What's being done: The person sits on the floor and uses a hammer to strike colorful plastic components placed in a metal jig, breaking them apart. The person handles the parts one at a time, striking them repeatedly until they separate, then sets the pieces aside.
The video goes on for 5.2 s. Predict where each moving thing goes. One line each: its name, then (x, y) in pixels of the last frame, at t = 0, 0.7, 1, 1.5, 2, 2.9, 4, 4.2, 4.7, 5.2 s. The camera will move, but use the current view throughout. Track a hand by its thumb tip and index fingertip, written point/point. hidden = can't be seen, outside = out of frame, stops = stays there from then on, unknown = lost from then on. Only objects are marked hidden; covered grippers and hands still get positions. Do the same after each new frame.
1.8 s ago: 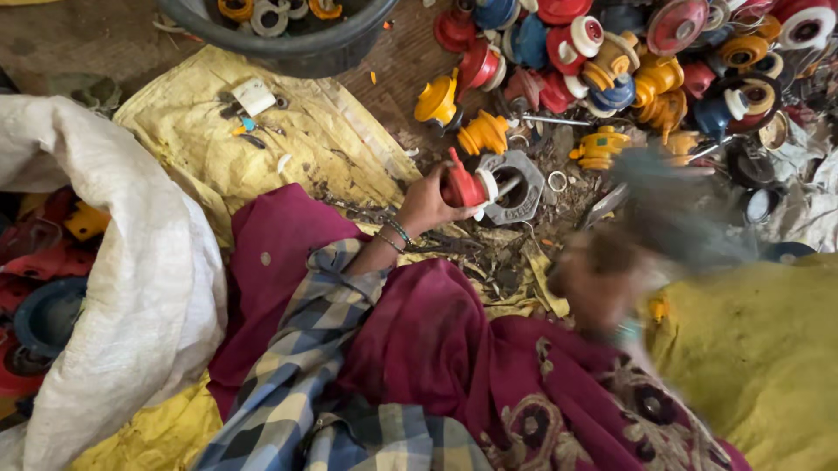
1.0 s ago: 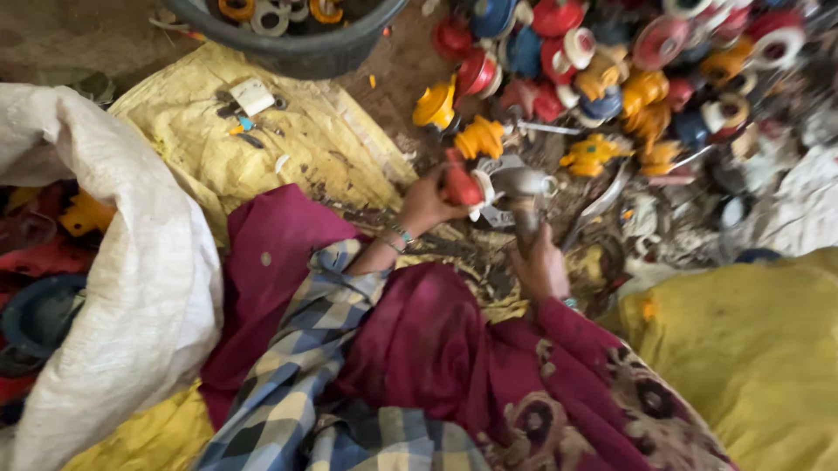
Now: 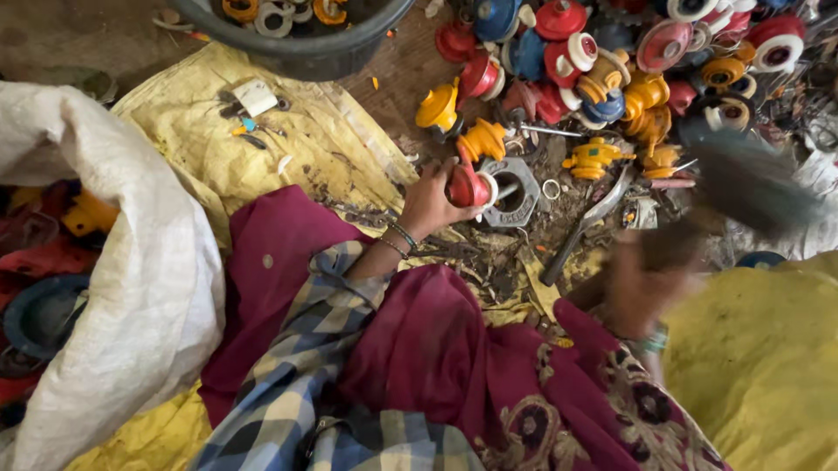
hammer with wooden handle: (700, 222) (683, 221) (729, 285) (723, 247) (561, 209) (550, 245) (512, 221) (587, 229) (549, 214) (519, 221)
left hand: (479, 211)/(455, 161) (478, 212)/(454, 162) (480, 217)/(461, 173) (477, 212)/(456, 169) (480, 210)/(459, 176) (481, 230)/(452, 144) (480, 223)/(465, 172) stops
right hand: (631, 238)/(684, 219) (609, 234)/(650, 221) (622, 262)/(648, 257) (632, 247)/(664, 237) (536, 251)/(560, 238) (530, 282)/(558, 266) (505, 260)/(530, 245) (548, 260)/(586, 242) (527, 256)/(554, 243) (518, 258)/(535, 245)

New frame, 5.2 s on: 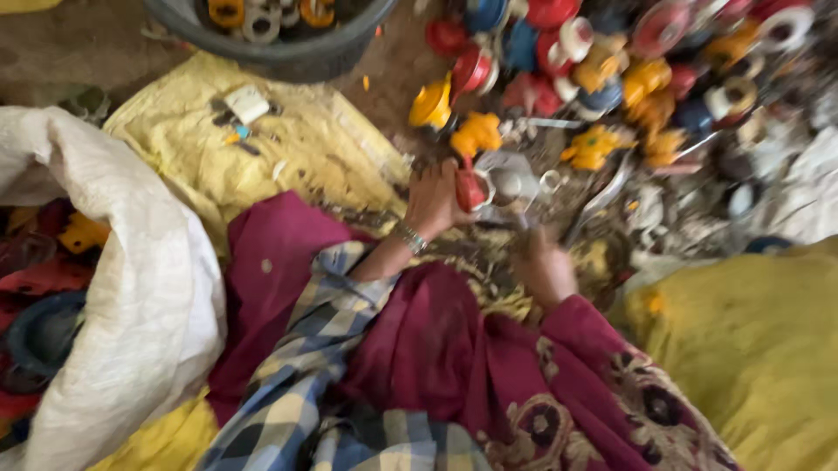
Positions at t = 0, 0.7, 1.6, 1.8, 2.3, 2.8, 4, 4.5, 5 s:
hammer with wooden handle: (519, 212) (534, 208) (712, 224) (742, 281) (562, 229) (525, 240) (529, 236) (768, 294) (606, 203)
red plastic regulator with white collar: (473, 188) (482, 183) (475, 190) (473, 193) (455, 177) (449, 183) (464, 183) (473, 188) (447, 186)
left hand: (476, 214)/(458, 166) (483, 211)/(460, 167) (472, 217)/(454, 172) (472, 220)/(454, 175) (470, 200)/(442, 157) (441, 162)/(436, 178) (474, 208)/(450, 154) (476, 215)/(453, 160) (455, 215)/(429, 165)
right hand: (519, 250)/(536, 236) (525, 246)/(541, 226) (620, 244)/(671, 229) (679, 286)/(747, 263) (545, 269)/(565, 258) (511, 279)/(534, 265) (509, 270)/(535, 259) (700, 289)/(794, 272) (570, 247)/(604, 220)

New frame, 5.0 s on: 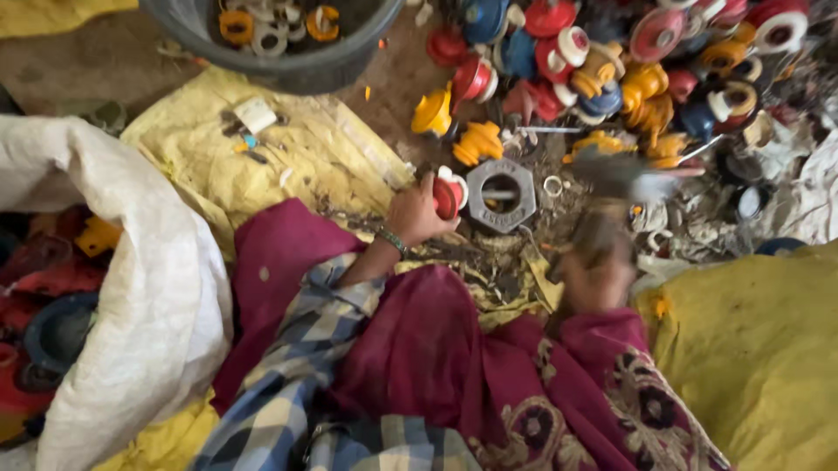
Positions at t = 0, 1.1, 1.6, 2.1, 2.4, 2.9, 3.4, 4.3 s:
hammer with wooden handle: (608, 209) (609, 214) (521, 219) (758, 290) (748, 314) (574, 209) (575, 243) (555, 249)
red plastic regulator with white collar: (449, 195) (469, 198) (467, 192) (467, 194) (471, 206) (466, 203) (472, 204) (463, 187)
left hand: (458, 223)/(432, 174) (475, 226)/(451, 181) (470, 223)/(449, 170) (478, 223)/(452, 172) (476, 236)/(447, 178) (474, 235)/(449, 185) (474, 229)/(448, 179) (444, 185)/(456, 190)
right hand: (572, 253)/(606, 226) (571, 261)/(596, 248) (520, 259)/(542, 242) (680, 259)/(725, 253) (686, 290)/(763, 286) (546, 252)/(572, 241) (542, 262)/(567, 244) (536, 291)/(546, 281)

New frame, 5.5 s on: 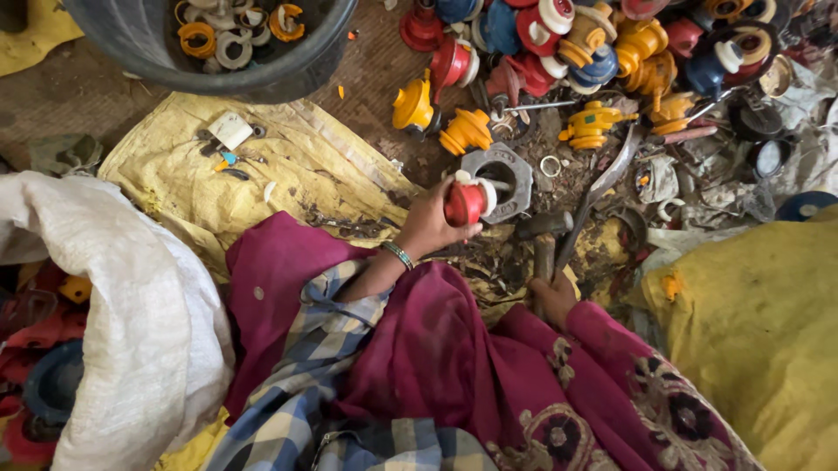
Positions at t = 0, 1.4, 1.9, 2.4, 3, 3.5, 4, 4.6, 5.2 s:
hammer with wooden handle: (545, 249) (564, 207) (800, 285) (734, 179) (606, 186) (694, 248) (687, 207) (552, 215) (561, 234)
red plastic regulator with white collar: (469, 201) (489, 201) (489, 201) (482, 199) (486, 200) (482, 203) (474, 198) (467, 200) (444, 201)
left hand: (480, 228)/(455, 176) (503, 223)/(471, 177) (503, 233)/(461, 177) (490, 223)/(457, 172) (493, 213)/(465, 170) (491, 232)/(461, 187) (492, 214)/(462, 193) (470, 199)/(470, 197) (418, 186)/(438, 181)
right hand: (531, 281)/(534, 277) (555, 245)/(571, 219) (775, 282)/(833, 251) (656, 225)/(692, 207) (581, 230)/(617, 214) (590, 239)/(615, 224) (619, 241)/(663, 216) (538, 254)/(555, 242) (553, 263)/(558, 243)

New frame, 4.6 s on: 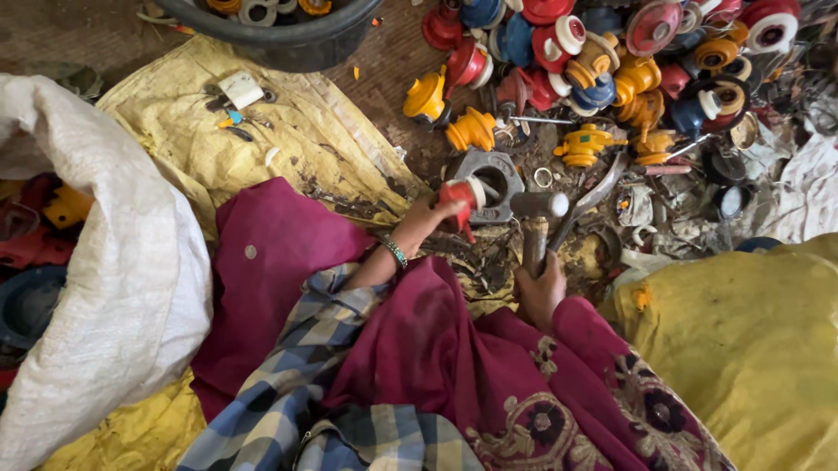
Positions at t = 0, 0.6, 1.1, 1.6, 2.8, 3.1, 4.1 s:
hammer with wooden handle: (536, 229) (540, 251) (551, 252) (553, 251) (563, 257) stops
red plastic regulator with white collar: (461, 200) (439, 199) (432, 190) (397, 136) (415, 134) stops
left hand: (462, 201)/(461, 201) (414, 182)/(433, 181) (413, 172)/(428, 166) (400, 151)/(372, 127) (448, 345)/(457, 314) (440, 331)/(440, 303) (443, 307)/(425, 294)
right hand: (518, 265)/(535, 256) (530, 278)/(536, 260) (551, 285)/(571, 268) (555, 285)/(577, 263) (584, 413)/(565, 363) (612, 423)/(596, 377) (587, 369)/(569, 324)

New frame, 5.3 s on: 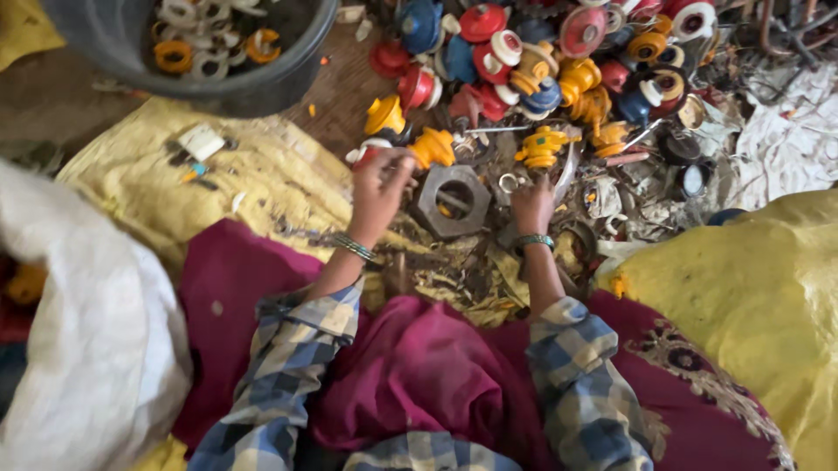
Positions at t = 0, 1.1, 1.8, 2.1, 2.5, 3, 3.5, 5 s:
hammer with wooden handle: (517, 243) (517, 243) (517, 243) (517, 243) (537, 252) (538, 251) (546, 220) (549, 187)
yellow plastic regulator: (541, 147) (556, 154) (435, 199) (423, 196) (421, 199) (426, 205) stops
left hand: (408, 165)/(411, 163) (393, 173)/(396, 172) (451, 230)/(433, 164) (440, 206)/(428, 182) (428, 211)/(408, 184) (441, 230)/(415, 175) (432, 220)/(418, 185) (440, 231)/(409, 187)
right hand: (513, 171)/(535, 157) (569, 139)/(569, 142) (477, 175)/(462, 201) (564, 214)/(575, 212) (538, 280)/(555, 259) (527, 280)/(549, 274) (537, 250)/(557, 235) (524, 239)/(551, 221)

